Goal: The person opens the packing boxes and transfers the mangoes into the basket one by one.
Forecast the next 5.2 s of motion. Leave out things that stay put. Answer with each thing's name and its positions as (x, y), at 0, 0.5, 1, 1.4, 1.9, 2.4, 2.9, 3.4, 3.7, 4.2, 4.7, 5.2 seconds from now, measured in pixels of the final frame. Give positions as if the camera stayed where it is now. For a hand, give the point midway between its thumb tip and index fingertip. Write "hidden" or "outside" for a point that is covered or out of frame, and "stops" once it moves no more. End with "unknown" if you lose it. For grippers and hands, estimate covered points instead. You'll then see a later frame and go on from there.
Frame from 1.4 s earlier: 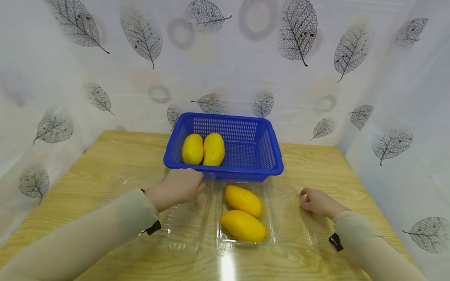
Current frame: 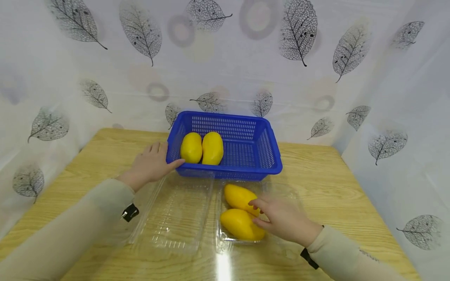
yellow-orange mango: (242, 224) (242, 224) (241, 224) (240, 225) (238, 226) (239, 224) (238, 223) (239, 217) (241, 210) (247, 196) (249, 182) (251, 167)
right hand: (251, 213) (237, 222) (233, 223) (231, 222) (228, 221) (231, 221) (232, 220) (235, 215) (238, 207) (242, 195) (245, 180) (248, 165)

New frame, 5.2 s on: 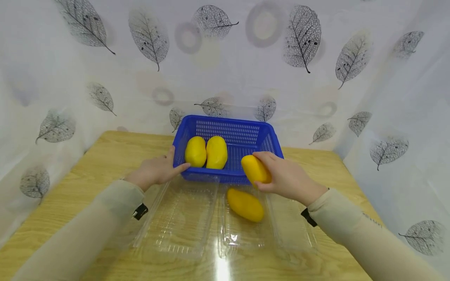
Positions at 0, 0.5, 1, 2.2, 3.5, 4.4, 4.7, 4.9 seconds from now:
yellow-orange mango: (257, 171) (257, 157) (252, 150) (245, 149) stops
right hand: (253, 169) (254, 155) (250, 148) (240, 148) stops

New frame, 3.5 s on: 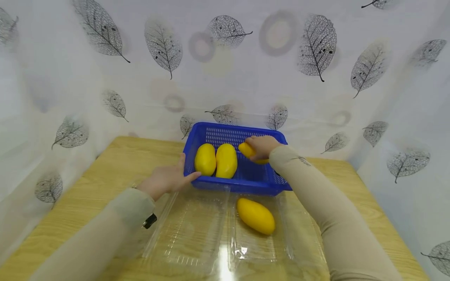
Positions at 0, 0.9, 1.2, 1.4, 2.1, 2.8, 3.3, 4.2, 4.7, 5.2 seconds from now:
right hand: (247, 151) (249, 154) (248, 154) (248, 154) (252, 152) (259, 162) (257, 152) (264, 172) (257, 195) (254, 211)

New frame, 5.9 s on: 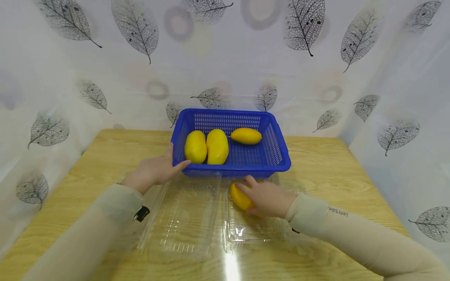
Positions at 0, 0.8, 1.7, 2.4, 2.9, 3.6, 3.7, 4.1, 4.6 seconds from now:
yellow-orange mango: (247, 198) (246, 198) (248, 197) (250, 195) (249, 193) (250, 191) (250, 191) (253, 189) (254, 187)
right hand: (240, 198) (239, 199) (243, 197) (245, 196) (244, 195) (245, 192) (246, 192) (249, 190) (250, 187)

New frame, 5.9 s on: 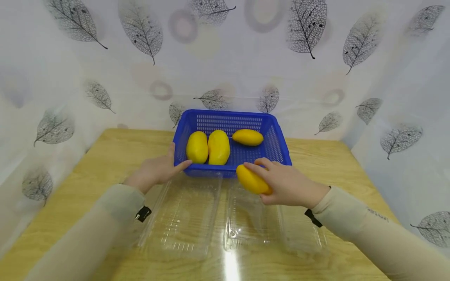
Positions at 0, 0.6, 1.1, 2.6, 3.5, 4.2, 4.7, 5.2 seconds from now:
yellow-orange mango: (255, 180) (256, 176) (257, 169) (253, 149) (251, 145) (251, 145) (252, 147) (253, 155)
right hand: (252, 181) (253, 177) (255, 170) (251, 149) (248, 144) (246, 144) (246, 147) (246, 153)

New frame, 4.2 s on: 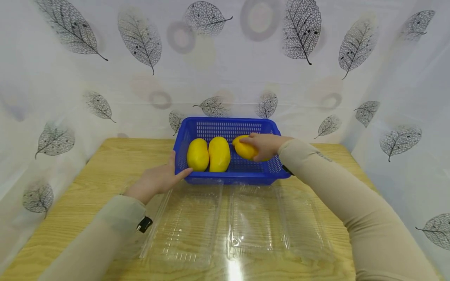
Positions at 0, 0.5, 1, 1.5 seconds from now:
yellow-orange mango: (250, 150) (252, 153) (253, 160) (247, 161)
right hand: (246, 149) (246, 152) (246, 158) (242, 160)

